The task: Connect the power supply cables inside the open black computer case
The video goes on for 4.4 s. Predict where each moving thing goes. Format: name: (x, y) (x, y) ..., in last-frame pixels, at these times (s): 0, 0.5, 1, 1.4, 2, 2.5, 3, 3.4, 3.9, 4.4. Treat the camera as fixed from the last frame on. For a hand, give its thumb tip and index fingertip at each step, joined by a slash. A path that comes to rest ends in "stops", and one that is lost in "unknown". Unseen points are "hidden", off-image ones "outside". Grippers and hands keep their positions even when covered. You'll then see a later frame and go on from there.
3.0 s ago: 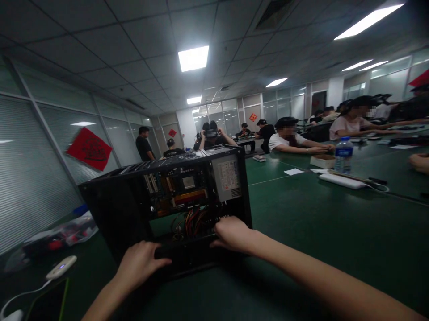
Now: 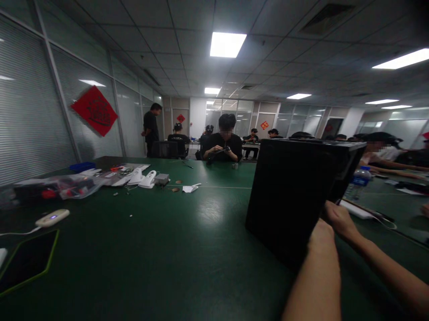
open black computer case: hidden (300, 193) (283, 196) (266, 196) (207, 193) (181, 190) (175, 188) (185, 188) stops
multicolored power cable bundle with connector: (216, 201) (216, 201) (216, 201) (216, 201) (216, 201) (216, 201) (216, 201) (216, 201) (213, 193) (212, 199)

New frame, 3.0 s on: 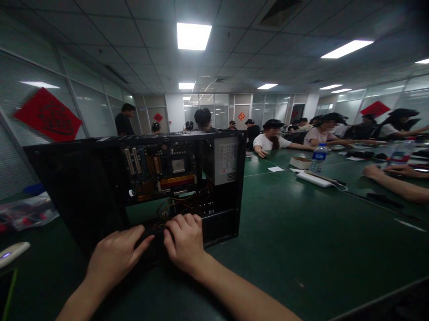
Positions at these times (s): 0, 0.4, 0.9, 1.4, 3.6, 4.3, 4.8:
open black computer case: (149, 196) (160, 194) stops
multicolored power cable bundle with connector: (184, 202) (184, 202) (188, 194) (187, 200) (195, 199) (186, 190) (184, 194)
left hand: (150, 236)/(142, 236) (154, 216)/(157, 219) (166, 205)/(165, 208) (155, 188)/(155, 191) unknown
right hand: (164, 232)/(166, 229) (164, 220)/(172, 220) (188, 201)/(192, 203) (186, 218)/(189, 220) (178, 177)/(179, 187) (174, 186)/(174, 194) (181, 174)/(180, 179)

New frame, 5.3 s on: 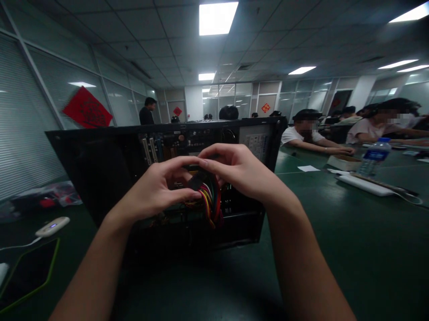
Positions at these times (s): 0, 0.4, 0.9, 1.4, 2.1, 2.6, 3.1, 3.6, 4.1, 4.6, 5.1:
multicolored power cable bundle with connector: (208, 196) (206, 197) (194, 183) (194, 197) (194, 204) stops
left hand: (201, 197)/(201, 163) (198, 203)/(201, 168) (186, 187)/(187, 154) (186, 182)/(184, 170) (190, 191)/(189, 192) (187, 192)/(187, 195) (187, 190)/(187, 193) (186, 191)/(187, 193) (187, 190)/(187, 193) (188, 191)/(188, 193) (192, 190)/(192, 191)
right hand: (196, 164)/(194, 165) (191, 167)/(187, 165) (196, 158)/(181, 148) (196, 179)/(189, 177) (205, 195)/(203, 192) (205, 194)/(202, 194) (204, 193)/(201, 192) (203, 188)/(201, 188) (201, 189)/(200, 189) (201, 189)/(201, 190) (203, 186)/(202, 187)

